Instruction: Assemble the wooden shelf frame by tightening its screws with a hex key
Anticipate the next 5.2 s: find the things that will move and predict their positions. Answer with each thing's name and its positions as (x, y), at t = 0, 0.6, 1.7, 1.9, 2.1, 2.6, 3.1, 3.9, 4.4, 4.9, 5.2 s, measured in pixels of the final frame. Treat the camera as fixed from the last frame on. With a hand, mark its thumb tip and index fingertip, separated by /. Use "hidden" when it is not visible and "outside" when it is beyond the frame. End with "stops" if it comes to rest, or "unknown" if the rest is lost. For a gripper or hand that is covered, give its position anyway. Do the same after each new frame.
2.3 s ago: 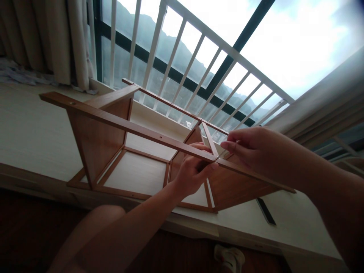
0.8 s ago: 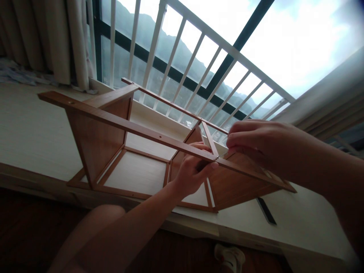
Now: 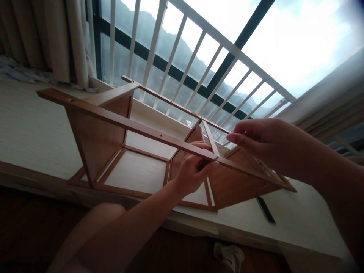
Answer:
right hand: (226, 139)/(241, 150) (238, 152)/(245, 160) (235, 145)/(233, 157) (231, 147)/(231, 157) (231, 148)/(229, 156) (224, 147)/(234, 155) (231, 149)/(235, 154) (233, 152)/(233, 159) (230, 148)/(227, 156) (222, 149)/(234, 157) (226, 146)/(234, 153)

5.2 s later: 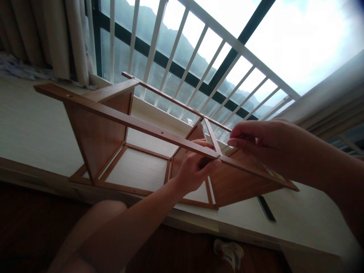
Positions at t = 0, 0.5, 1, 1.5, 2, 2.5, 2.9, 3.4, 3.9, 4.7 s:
right hand: (229, 143)/(237, 151) (236, 151)/(236, 156) (233, 147)/(233, 154) (231, 142)/(239, 149) (236, 151)/(235, 156) (233, 150)/(231, 154) (230, 147)/(228, 154) (225, 149)/(235, 158) (233, 149)/(234, 155) (233, 150)/(228, 154)

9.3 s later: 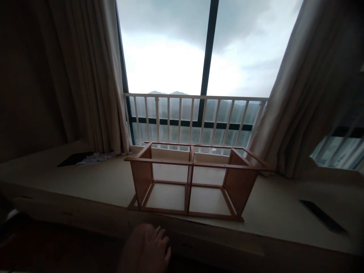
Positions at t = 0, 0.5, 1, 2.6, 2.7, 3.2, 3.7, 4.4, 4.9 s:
left hand: (167, 249)/(170, 244) (183, 222)/(185, 225) (191, 194)/(184, 182) (196, 152)/(193, 152) (199, 152)/(196, 152) (205, 141)/(204, 151) (203, 136)/(203, 150) (185, 169)/(189, 176) (193, 197)/(190, 202)

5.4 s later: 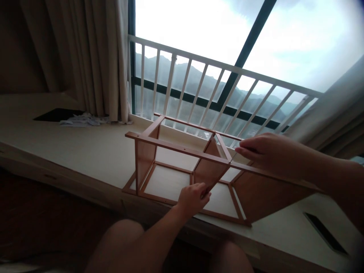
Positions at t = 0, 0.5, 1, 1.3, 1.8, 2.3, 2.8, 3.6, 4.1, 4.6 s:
right hand: (235, 152)/(249, 158) (236, 150)/(247, 162) (246, 153)/(247, 156) (242, 154)/(242, 159) (244, 155)/(244, 159) (243, 149)/(241, 156) (241, 151)/(239, 157) (235, 155)/(248, 159) (231, 151)/(246, 159) (240, 150)/(242, 153)

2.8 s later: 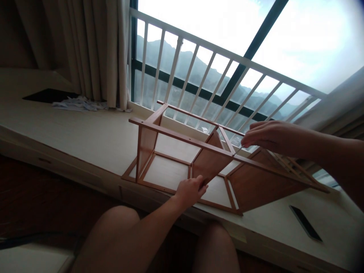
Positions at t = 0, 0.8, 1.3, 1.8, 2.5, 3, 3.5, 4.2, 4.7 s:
right hand: (248, 144)/(244, 150) (242, 147)/(252, 153) (238, 143)/(250, 152) (247, 143)/(248, 146) (246, 146)/(247, 151) (247, 147)/(247, 152) (241, 146)/(235, 141) (237, 148)/(254, 155) (242, 144)/(246, 149)

